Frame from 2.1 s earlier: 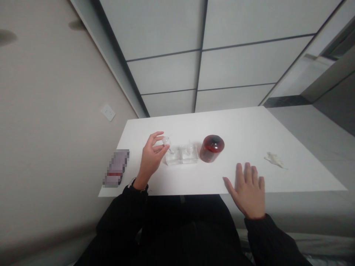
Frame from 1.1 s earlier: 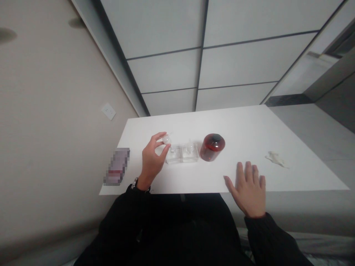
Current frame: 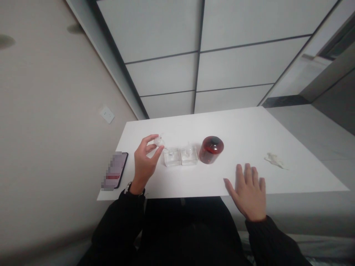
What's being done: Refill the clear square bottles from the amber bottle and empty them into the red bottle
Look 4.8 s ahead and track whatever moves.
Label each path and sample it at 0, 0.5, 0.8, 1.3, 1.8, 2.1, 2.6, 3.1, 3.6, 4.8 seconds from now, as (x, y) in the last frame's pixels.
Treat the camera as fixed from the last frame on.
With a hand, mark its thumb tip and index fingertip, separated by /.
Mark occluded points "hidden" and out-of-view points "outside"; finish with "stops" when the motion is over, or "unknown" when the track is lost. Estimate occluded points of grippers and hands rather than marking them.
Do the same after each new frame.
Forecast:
clear pump top with thin tube: (159, 142) (163, 143) (165, 144) (149, 138) (163, 138) (164, 140) stops
left hand: (163, 146)/(157, 137) (166, 148)/(164, 139) (167, 148)/(165, 140) (154, 141)/(145, 132) (166, 141)/(161, 132) (166, 144)/(163, 134) (163, 139)/(162, 133) (183, 163)/(184, 143) (184, 165)/(184, 144) (192, 156)/(193, 151)

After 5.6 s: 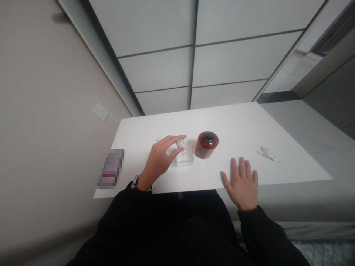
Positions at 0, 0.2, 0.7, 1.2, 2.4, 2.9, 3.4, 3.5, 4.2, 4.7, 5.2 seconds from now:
crumpled white tissue: (267, 154) (267, 154) (267, 154) (267, 154) (267, 154) (267, 154) (266, 152) (265, 152) (258, 157) (186, 175) (272, 164)
right hand: (223, 172)/(233, 159) (223, 172)/(233, 159) (223, 172)/(233, 158) (223, 172)/(233, 159) (223, 172)/(234, 158) (223, 172)/(233, 160) (259, 153)/(267, 147) (257, 153)/(266, 146) (251, 162)/(253, 152) (183, 200)/(180, 182) (261, 172)/(263, 161)

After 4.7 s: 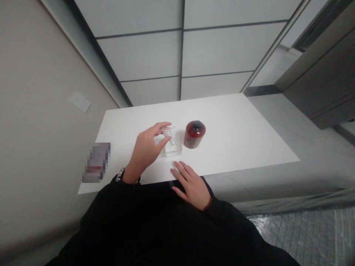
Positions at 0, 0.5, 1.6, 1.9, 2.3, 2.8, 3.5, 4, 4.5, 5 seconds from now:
crumpled white tissue: (175, 165) (252, 150) stops
right hand: (172, 188)/(169, 172) (243, 158)/(245, 148) (240, 158)/(248, 148) unknown

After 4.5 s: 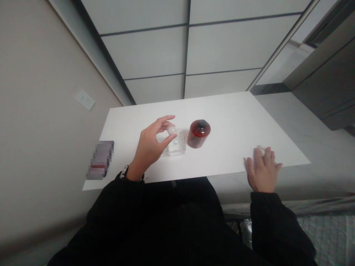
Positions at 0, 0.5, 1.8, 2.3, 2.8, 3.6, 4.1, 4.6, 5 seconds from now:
clear pump top with thin tube: (172, 130) (172, 130) (144, 127) (148, 129) (150, 131) (147, 138) (152, 133) (150, 130) (150, 131)
left hand: (175, 134)/(174, 117) (176, 135)/(175, 119) (150, 126)/(145, 114) (152, 129)/(150, 118) (154, 131)/(151, 120) (148, 141)/(150, 134) (153, 136)/(154, 135) (152, 133)/(150, 123) (152, 133)/(150, 124)

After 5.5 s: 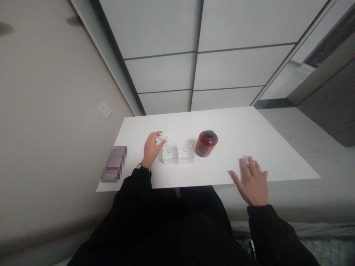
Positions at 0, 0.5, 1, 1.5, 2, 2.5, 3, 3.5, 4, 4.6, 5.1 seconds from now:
crumpled white tissue: (246, 160) (196, 171) (245, 156) (244, 155) (244, 155) (245, 156) (244, 156) (245, 155) (244, 155) (248, 159) (248, 159)
left hand: (163, 141)/(162, 133) (164, 142)/(162, 133) (165, 142)/(163, 134) (165, 142)/(163, 134) (163, 140)/(164, 134) (166, 141)/(164, 136) (166, 141)/(165, 136) (166, 141)/(164, 136) (166, 140)/(164, 136) (156, 135)/(158, 133) (208, 144)/(213, 133)
right hand: (231, 170)/(240, 159) (191, 188)/(188, 172) (237, 166)/(238, 157) (236, 166)/(239, 155) (236, 166)/(239, 155) (236, 165)/(239, 155) (236, 166)/(239, 155) (236, 165)/(239, 155) (236, 165)/(239, 155) (236, 165)/(240, 153) (202, 149)/(214, 130)

